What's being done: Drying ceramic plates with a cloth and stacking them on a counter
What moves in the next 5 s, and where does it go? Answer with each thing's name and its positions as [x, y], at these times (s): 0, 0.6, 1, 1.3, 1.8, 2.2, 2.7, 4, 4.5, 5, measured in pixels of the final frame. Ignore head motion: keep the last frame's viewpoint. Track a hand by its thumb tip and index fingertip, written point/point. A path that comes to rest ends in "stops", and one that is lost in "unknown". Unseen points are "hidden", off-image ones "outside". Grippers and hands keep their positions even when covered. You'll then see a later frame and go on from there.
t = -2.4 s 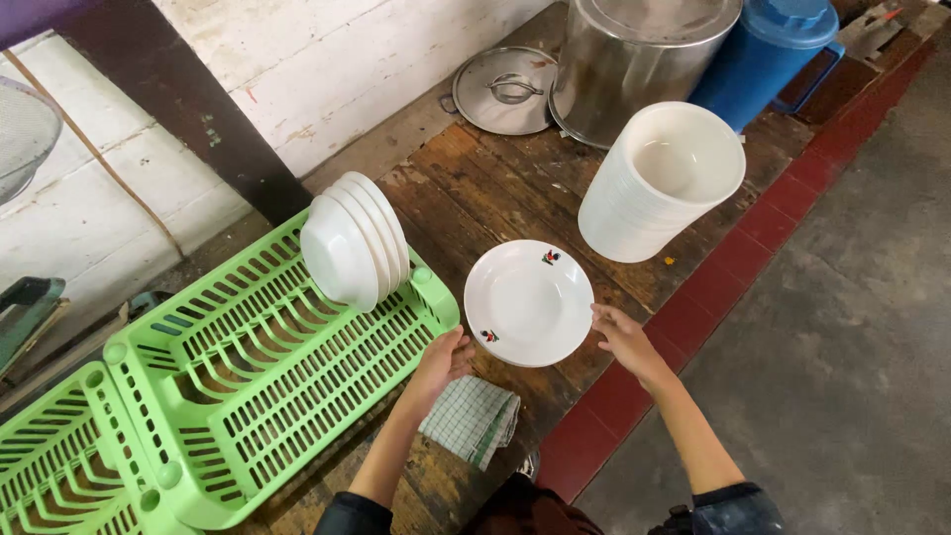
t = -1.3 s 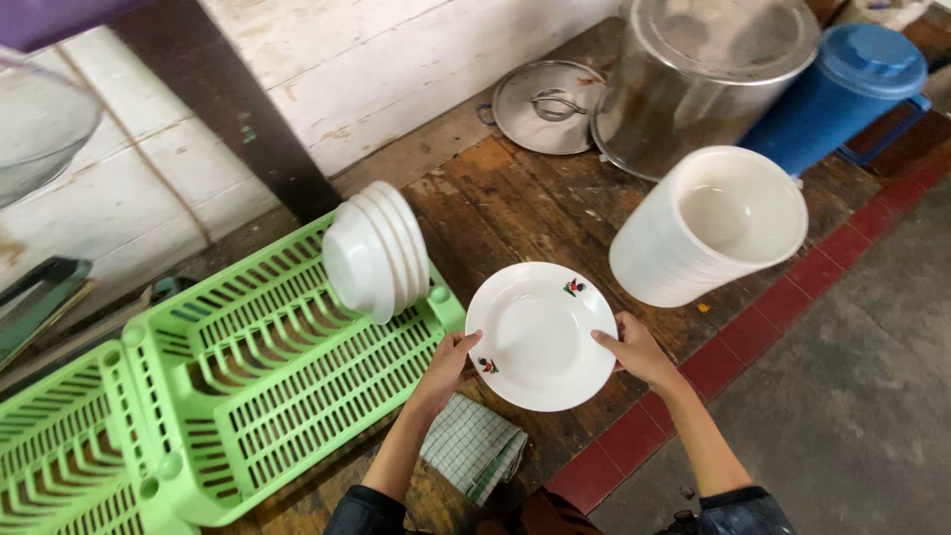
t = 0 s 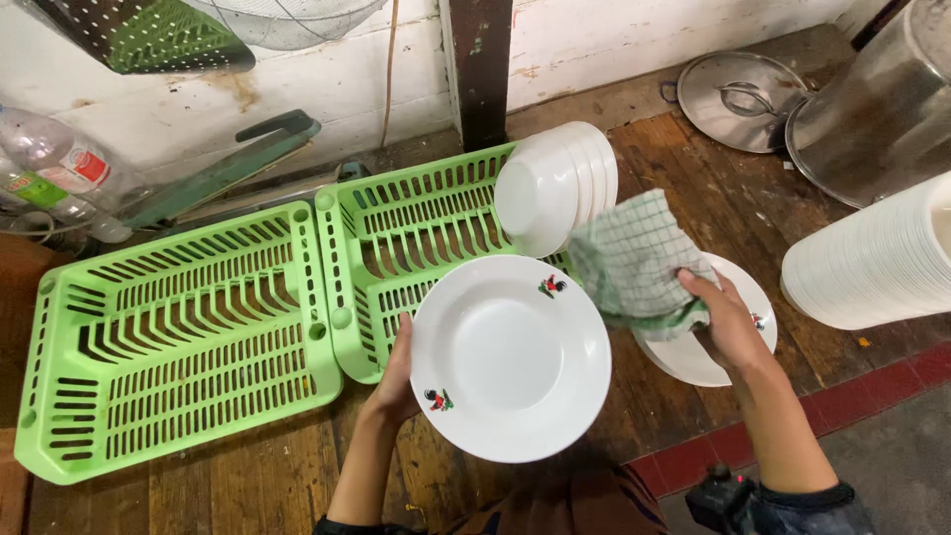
white plate with rooster motifs: [510, 358] [523, 392] [523, 361] [533, 378] [520, 348] [538, 414] [510, 346] [525, 388] [528, 413] [517, 364]
green checkered cloth: [639, 267] [515, 337] [526, 322] [541, 338] [528, 311] [524, 369] [524, 320] [513, 342] [515, 368] [527, 331]
left hand: [403, 317]/[451, 315] [434, 319]/[463, 327] [444, 340]/[464, 334] [416, 324]/[477, 335] [444, 355]/[469, 342] [443, 339]/[493, 348] [398, 340]/[478, 339] [436, 360]/[480, 347] [429, 344]/[485, 348] [441, 371]/[475, 354]
right hand: [686, 272]/[671, 262] [508, 351]/[511, 270] [508, 313]/[529, 273] [520, 322]/[527, 279] [510, 304]/[529, 261] [502, 359]/[492, 308] [509, 305]/[525, 265] [496, 332]/[504, 275] [496, 355]/[491, 299] [510, 317]/[536, 275]

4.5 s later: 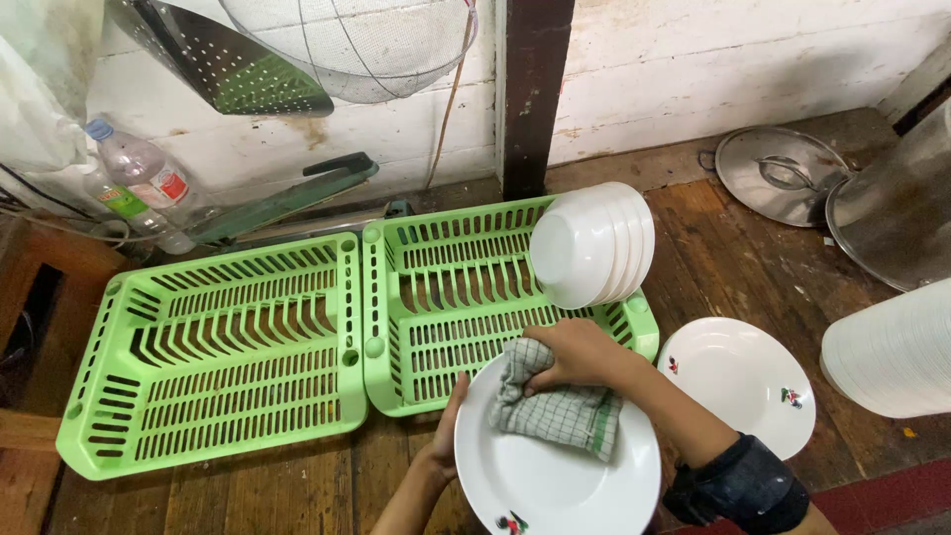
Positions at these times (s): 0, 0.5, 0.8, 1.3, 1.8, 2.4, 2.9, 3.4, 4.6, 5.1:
white plate with rooster motifs: [557, 453] [547, 402] [576, 452] [547, 394] [569, 449] [572, 468] [544, 410] [556, 451] [540, 425] [552, 412]
green checkered cloth: [553, 406] [564, 369] [566, 405] [568, 365] [562, 398] [567, 423] [569, 379] [558, 407] [563, 389] [567, 374]
left hand: [462, 374]/[515, 382] [471, 402]/[503, 388] [465, 377]/[528, 395] [474, 390]/[499, 384] [484, 400]/[511, 400] [480, 391]/[525, 402] [451, 388]/[498, 384] [466, 394]/[506, 398] [431, 376]/[498, 380] [472, 409]/[508, 401]
right hand: [529, 391]/[526, 335] [545, 354]/[570, 315] [542, 391]/[545, 339] [551, 345]/[576, 312] [540, 389]/[551, 339] [545, 406]/[549, 355] [551, 362]/[576, 329] [537, 395]/[551, 347] [543, 369]/[562, 331] [548, 360]/[570, 319]

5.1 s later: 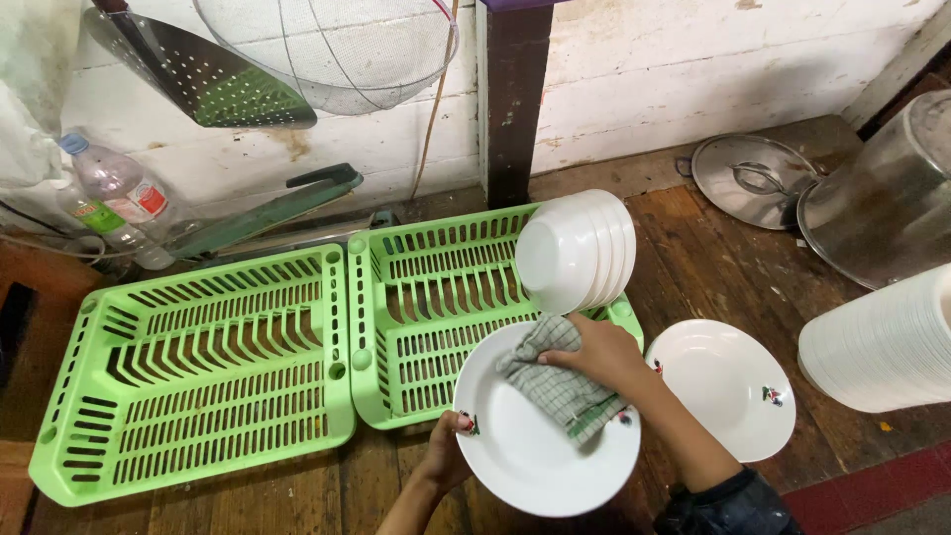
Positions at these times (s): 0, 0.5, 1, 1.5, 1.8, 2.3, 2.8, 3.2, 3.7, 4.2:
white plate with rooster motifs: [545, 419] [556, 470] [537, 420] [552, 445] [544, 430] [565, 461] [581, 506] [548, 468] [542, 500] [536, 499]
green checkered cloth: [559, 380] [549, 421] [560, 390] [545, 399] [560, 395] [562, 414] [575, 456] [566, 430] [539, 456] [541, 451]
left hand: [466, 420]/[501, 410] [470, 408]/[504, 416] [426, 390]/[497, 392] [469, 416]/[512, 417] [458, 419]/[501, 405] [490, 426]/[508, 416] [468, 425]/[532, 426] [465, 470]/[494, 449] [445, 447]/[487, 441] [405, 448]/[488, 434]
right hand: [539, 367]/[560, 325] [530, 411]/[533, 358] [541, 371]/[566, 336] [528, 390]/[545, 341] [541, 377]/[565, 334] [545, 398]/[565, 358] [553, 436]/[561, 384] [549, 420]/[574, 377] [519, 444]/[530, 385] [520, 437]/[534, 383]

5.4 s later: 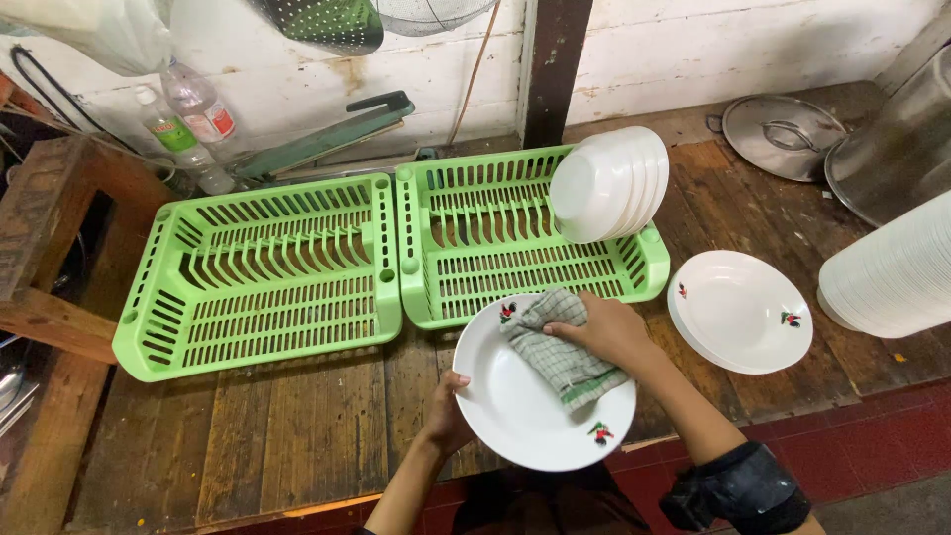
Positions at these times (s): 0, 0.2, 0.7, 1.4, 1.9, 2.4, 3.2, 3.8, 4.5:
white plate with rooster motifs: [544, 382] [541, 387] [551, 403] [562, 438] [551, 434] [539, 391] [540, 393] [556, 434] [563, 446]
green checkered cloth: [560, 351] [564, 362] [562, 361] [552, 385] [557, 390] [565, 360] [564, 360] [554, 383] [555, 395]
left hand: [466, 378]/[491, 360] [437, 360]/[497, 353] [467, 388]/[502, 374] [478, 391]/[508, 383] [443, 368]/[501, 365] [460, 389]/[491, 372] [459, 396]/[493, 380] [470, 388]/[507, 383] [481, 371]/[518, 379]
right hand: [545, 337]/[573, 307] [547, 343]/[572, 307] [541, 348]/[565, 312] [535, 373]/[543, 329] [540, 369]/[553, 327] [552, 343]/[578, 317] [547, 345]/[576, 317] [534, 373]/[552, 329] [539, 387]/[548, 332]

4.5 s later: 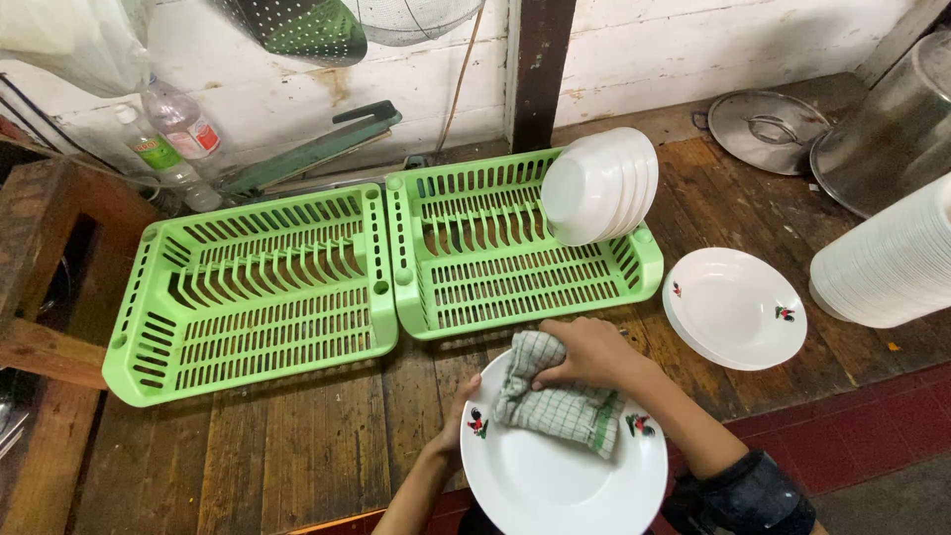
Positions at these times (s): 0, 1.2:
white plate with rooster motifs: [563, 450] [552, 373]
green checkered cloth: [553, 400] [578, 345]
left hand: [477, 379]/[515, 384] [455, 344]/[507, 343]
right hand: [536, 392]/[543, 336] [564, 330]/[593, 297]

